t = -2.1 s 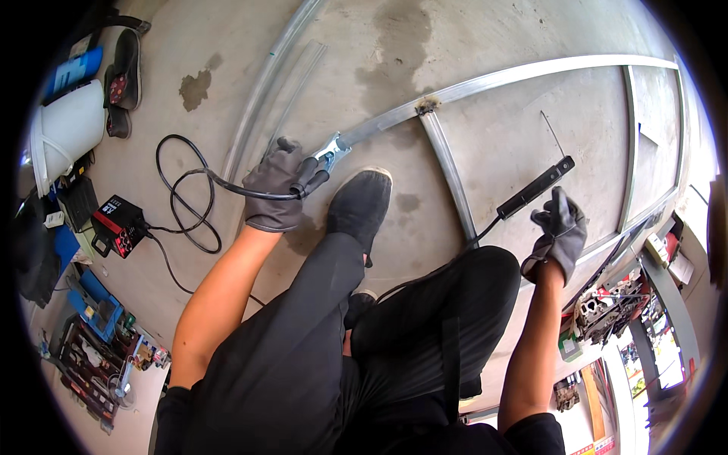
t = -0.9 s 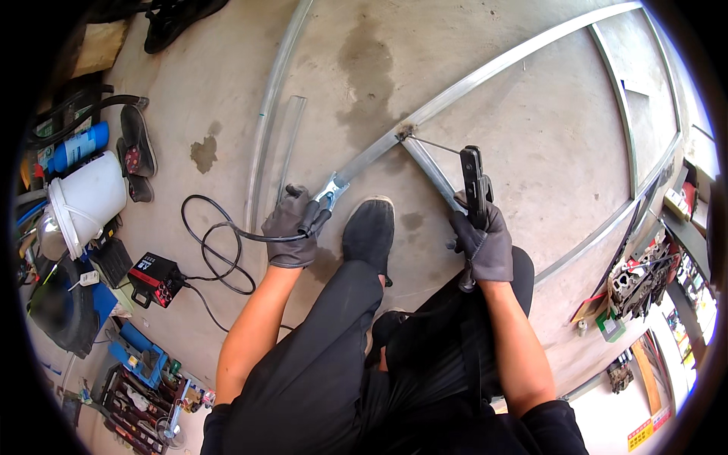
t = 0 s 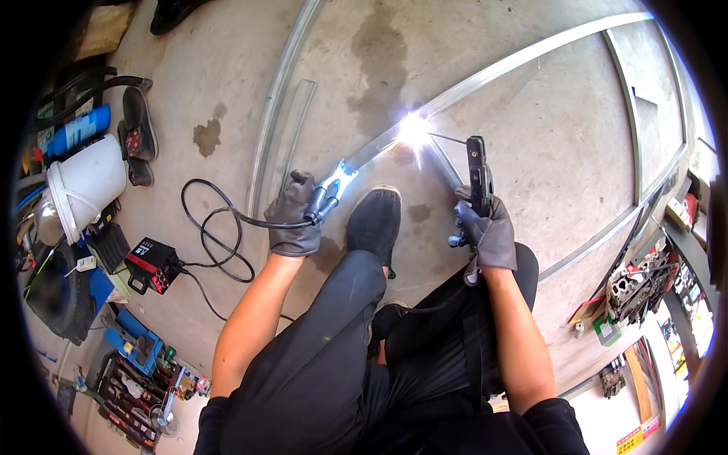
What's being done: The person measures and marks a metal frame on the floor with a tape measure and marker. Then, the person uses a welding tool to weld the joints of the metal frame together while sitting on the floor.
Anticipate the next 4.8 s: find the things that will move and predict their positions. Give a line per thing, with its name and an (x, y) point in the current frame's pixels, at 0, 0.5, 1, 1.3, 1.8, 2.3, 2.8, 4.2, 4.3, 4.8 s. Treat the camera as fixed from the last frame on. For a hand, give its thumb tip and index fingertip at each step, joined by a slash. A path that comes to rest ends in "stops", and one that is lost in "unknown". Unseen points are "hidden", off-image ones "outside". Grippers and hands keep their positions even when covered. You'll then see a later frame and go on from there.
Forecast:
black welding electrode holder: (480, 184) (495, 185) (485, 182) (483, 184) (481, 184) (503, 181) (499, 179) (485, 180) (483, 180) (479, 180)
right hand: (457, 204)/(460, 194) (465, 205)/(466, 190) (460, 202)/(463, 190) (457, 204)/(460, 195) (457, 204)/(459, 193) (473, 201)/(474, 186) (471, 198)/(470, 185) (459, 202)/(461, 192) stops

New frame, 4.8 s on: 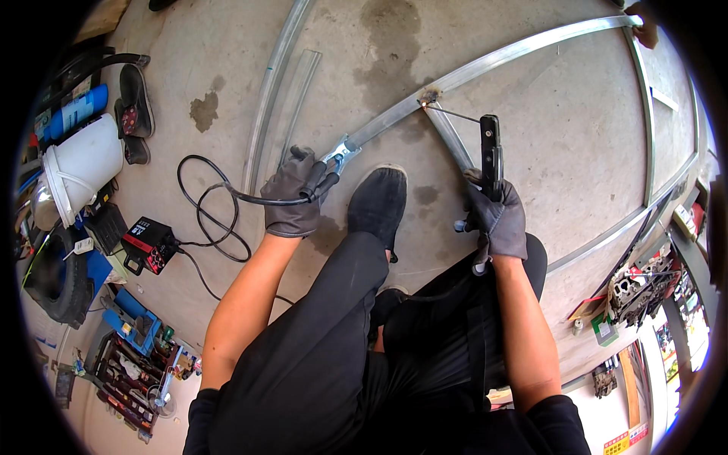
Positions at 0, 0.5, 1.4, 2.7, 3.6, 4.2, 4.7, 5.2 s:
black welding electrode holder: (491, 165) (495, 164) (498, 163) (502, 163) (500, 164) (493, 163) (491, 162) (511, 159)
right hand: (466, 190)/(467, 178) (467, 189)/(468, 174) (469, 184)/(471, 174) (472, 185)/(473, 171) (469, 187)/(468, 172) (467, 185)/(465, 173) (465, 185)/(463, 174) (478, 180)/(478, 169)

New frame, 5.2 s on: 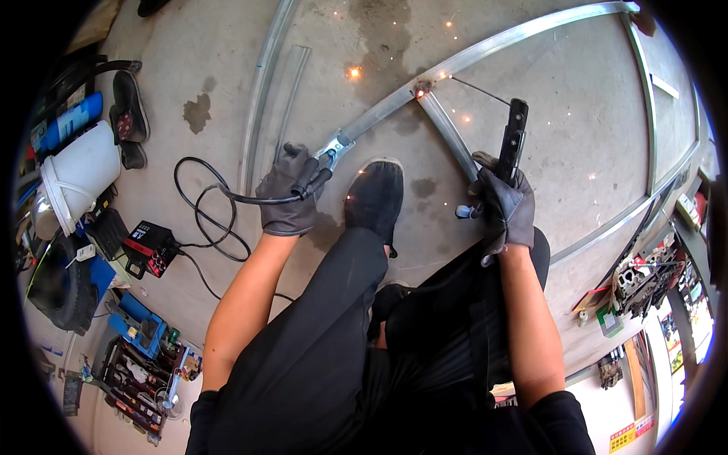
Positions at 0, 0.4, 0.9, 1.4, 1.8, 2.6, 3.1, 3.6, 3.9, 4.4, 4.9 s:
black welding electrode holder: (511, 149) (501, 149) (493, 151) (488, 153) (492, 152) (496, 151) (490, 151) (488, 151) (496, 151) (507, 148) (500, 150)
right hand: (478, 171)/(477, 160) (471, 167)/(472, 162) (465, 174)/(464, 165) (462, 176)/(462, 168) (466, 176)/(464, 165) (465, 176)/(465, 165) (463, 178)/(463, 168) (461, 178)/(463, 170) (465, 175)/(465, 162) (477, 168)/(475, 161) (471, 170)/(470, 165)

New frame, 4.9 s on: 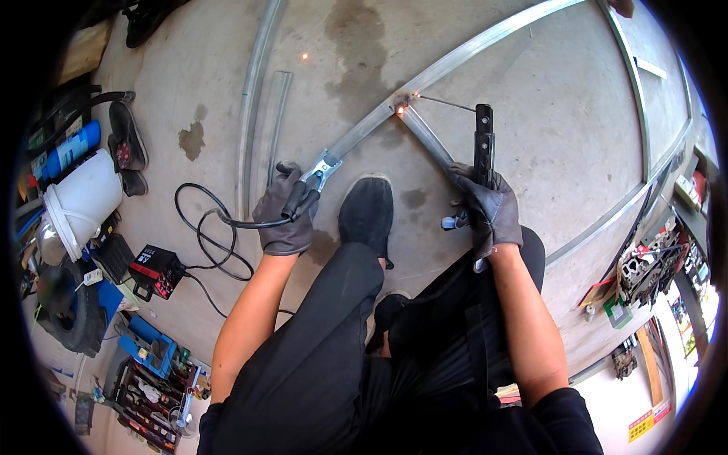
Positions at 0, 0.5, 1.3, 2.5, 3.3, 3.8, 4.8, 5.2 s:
left hand: (310, 184)/(301, 177) (308, 187)/(297, 175) (328, 184)/(303, 168) (285, 209)/(274, 184) (290, 205)/(279, 189) stops

